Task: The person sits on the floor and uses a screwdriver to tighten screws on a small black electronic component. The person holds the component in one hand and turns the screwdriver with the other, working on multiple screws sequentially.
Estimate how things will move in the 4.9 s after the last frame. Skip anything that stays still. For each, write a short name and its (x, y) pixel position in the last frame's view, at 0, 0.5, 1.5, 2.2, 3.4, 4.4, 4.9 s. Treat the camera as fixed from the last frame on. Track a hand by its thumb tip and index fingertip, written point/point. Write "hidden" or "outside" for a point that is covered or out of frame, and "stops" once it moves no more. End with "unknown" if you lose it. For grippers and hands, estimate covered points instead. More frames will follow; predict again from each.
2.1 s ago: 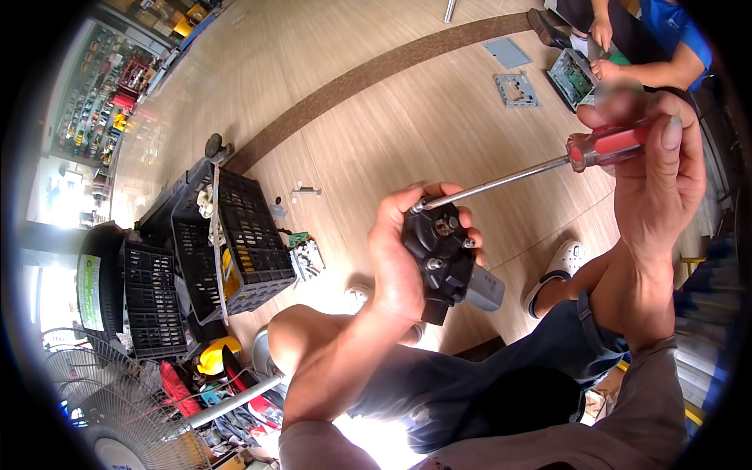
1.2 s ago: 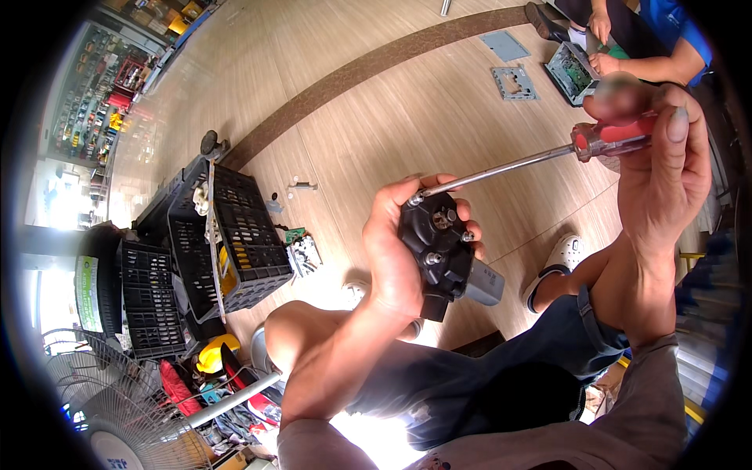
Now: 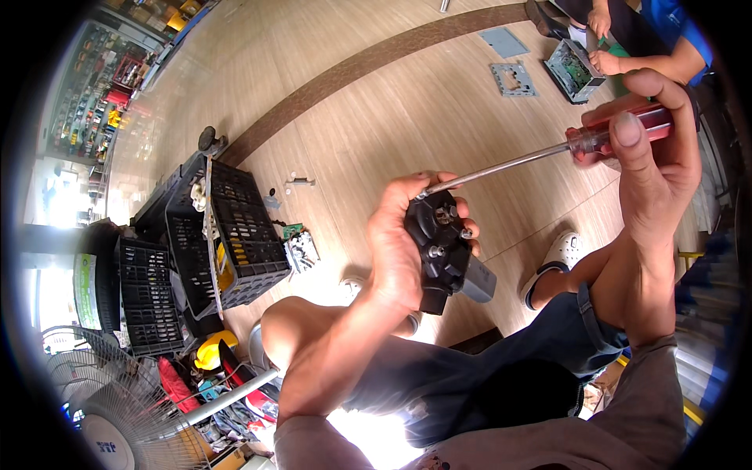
right hand: (619, 122)/(614, 66) (636, 129)/(629, 58) (643, 134)/(623, 64) (641, 112)/(626, 45) (632, 128)/(612, 60) (633, 109)/(615, 50) (633, 137)/(622, 62)

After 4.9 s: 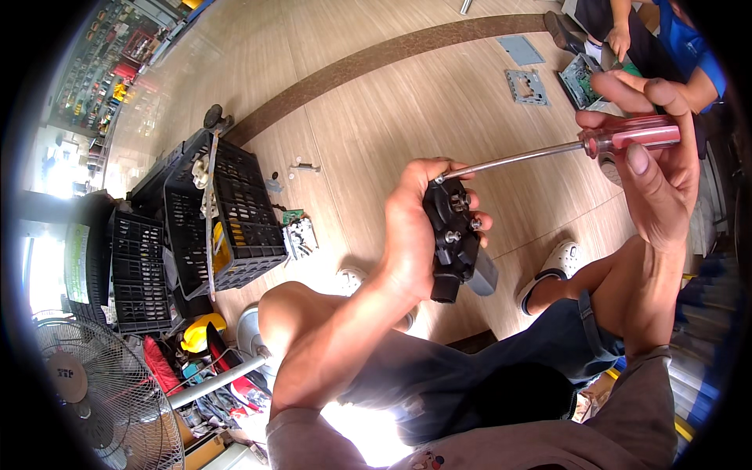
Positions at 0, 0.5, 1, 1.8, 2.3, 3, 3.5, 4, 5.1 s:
black electronic component: (454, 233) (447, 230) (439, 225) (391, 195) (394, 198) (395, 199) (396, 200) (396, 204) (408, 207)
red-handled screwdriver: (584, 143) (578, 143) (580, 148) (593, 160) (587, 161) (587, 163) (589, 164) (578, 161) (579, 161)
left hand: (433, 161)/(473, 177) (422, 156)/(462, 171) (411, 150)/(452, 162) (347, 119)/(408, 122) (347, 123)/(412, 122) unknown
right hand: (652, 147)/(647, 80) (640, 135)/(640, 91) (637, 159)/(642, 128) (651, 149)/(647, 129) (647, 153)/(643, 131) (647, 162)/(645, 146) (648, 167)/(646, 151) (627, 143)/(623, 104) (626, 151)/(629, 106)

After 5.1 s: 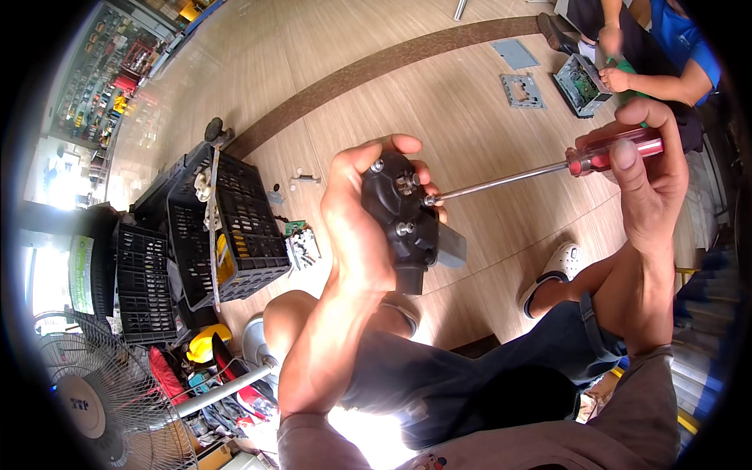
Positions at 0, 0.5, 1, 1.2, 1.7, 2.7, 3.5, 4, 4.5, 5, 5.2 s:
red-handled screwdriver: (569, 164) (567, 167) (568, 169) (567, 169) (564, 167) (561, 174) (558, 165) stops
right hand: (616, 151)/(617, 106) (621, 157)/(621, 107) (635, 169)/(632, 111) (614, 162)/(618, 114) (620, 161)/(620, 108) (624, 174)/(620, 124) (626, 161)/(616, 115) (603, 143)/(598, 102) (619, 134)/(611, 95) (610, 158)/(604, 114) (601, 154)/(596, 111)

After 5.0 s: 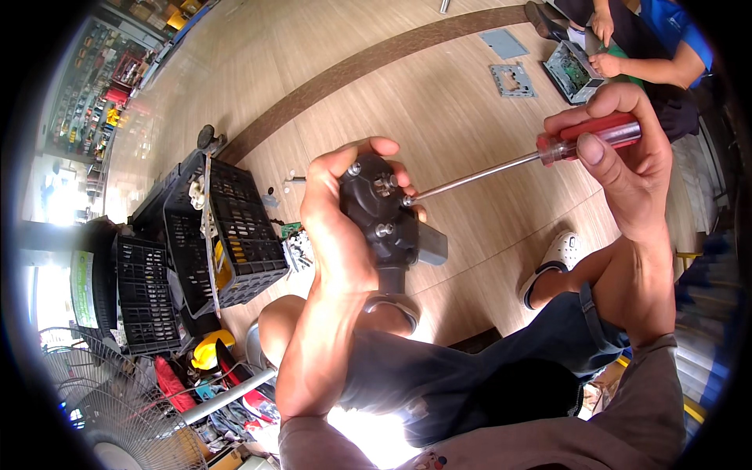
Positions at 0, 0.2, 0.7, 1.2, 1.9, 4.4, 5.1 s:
red-handled screwdriver: (541, 154) (542, 153) (538, 158) (543, 163) (544, 154) (553, 165) (555, 167)
left hand: (337, 151)/(396, 147) (342, 151)/(400, 148) (334, 147)/(390, 147) (328, 148)/(386, 145) (324, 149)/(386, 143) stops
right hand: (601, 145)/(593, 99) (591, 141)/(585, 96) (587, 158)/(593, 130) (591, 130)/(585, 120) (615, 125)/(591, 103) (622, 134)/(599, 102) (623, 129)/(599, 81)

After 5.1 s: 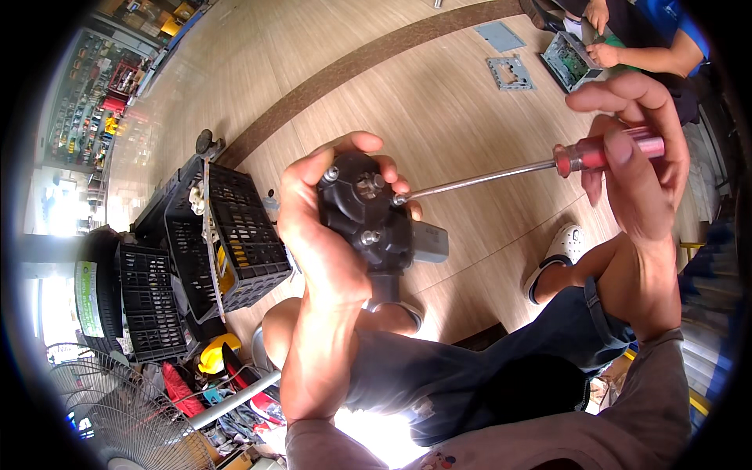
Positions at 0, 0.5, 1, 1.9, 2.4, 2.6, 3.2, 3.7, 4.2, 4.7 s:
black electronic component: (369, 220) (364, 219) (364, 219) (366, 214) (367, 214) (371, 213) (387, 223) (391, 225) (389, 226) (384, 227)
red-handled screwdriver: (556, 162) (552, 160) (549, 155) (566, 165) (561, 172) (562, 171) (549, 137) (555, 138) (553, 140) (543, 151)
left hand: (312, 153)/(376, 143) (307, 152)/(371, 142) (308, 152)/(371, 142) (308, 150)/(365, 139) (307, 150)/(365, 139) (309, 151)/(369, 140) (335, 149)/(390, 148) (342, 148)/(398, 148) (341, 147)/(399, 148) (339, 155)/(391, 155)
right hand: (626, 121)/(598, 71) (632, 136)/(604, 81) (614, 143)/(599, 82) (641, 155)/(626, 99) (641, 162)/(624, 106) (641, 154)/(623, 100) (636, 130)/(618, 87) (639, 136)/(624, 104) (639, 140)/(628, 111) (636, 109)/(585, 103)

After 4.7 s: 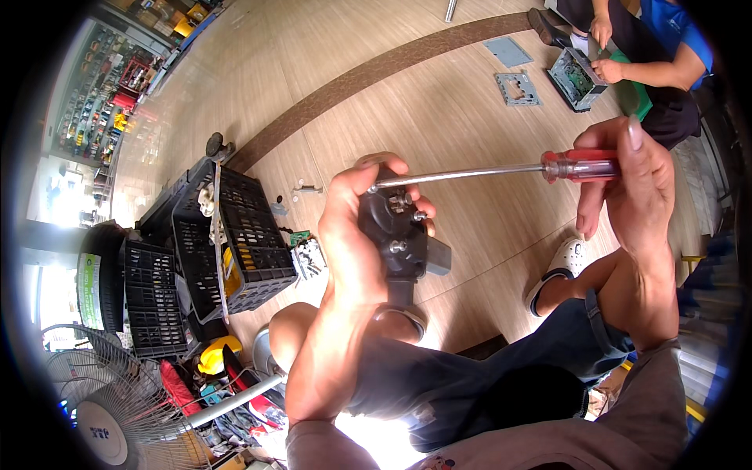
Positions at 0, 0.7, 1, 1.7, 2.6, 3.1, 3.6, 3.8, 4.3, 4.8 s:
black electronic component: (395, 235) (401, 235) (401, 237) (403, 237) (409, 234) (402, 237) (409, 236) (405, 237) (409, 236) (414, 234)
red-handled screwdriver: (543, 167) (547, 174) (547, 167) (552, 172) (561, 174) (549, 173) (557, 170) (552, 169) (558, 168) (596, 152)
left hand: (355, 166)/(403, 168) (368, 164)/(408, 170) (366, 166)/(409, 171) (372, 168)/(413, 171) (374, 166)/(417, 171) (371, 168)/(413, 172) (376, 168)/(417, 172) (374, 168)/(416, 172) (377, 168)/(419, 172) (382, 164)/(426, 170)
right hand: (630, 127)/(583, 122) (629, 144)/(588, 142) (631, 140)/(596, 116) (637, 152)/(603, 130) (641, 168)/(606, 126) (635, 154)/(599, 130) (630, 151)/(602, 126) (639, 153)/(604, 128) (624, 148)/(599, 113) (662, 126)/(640, 91)

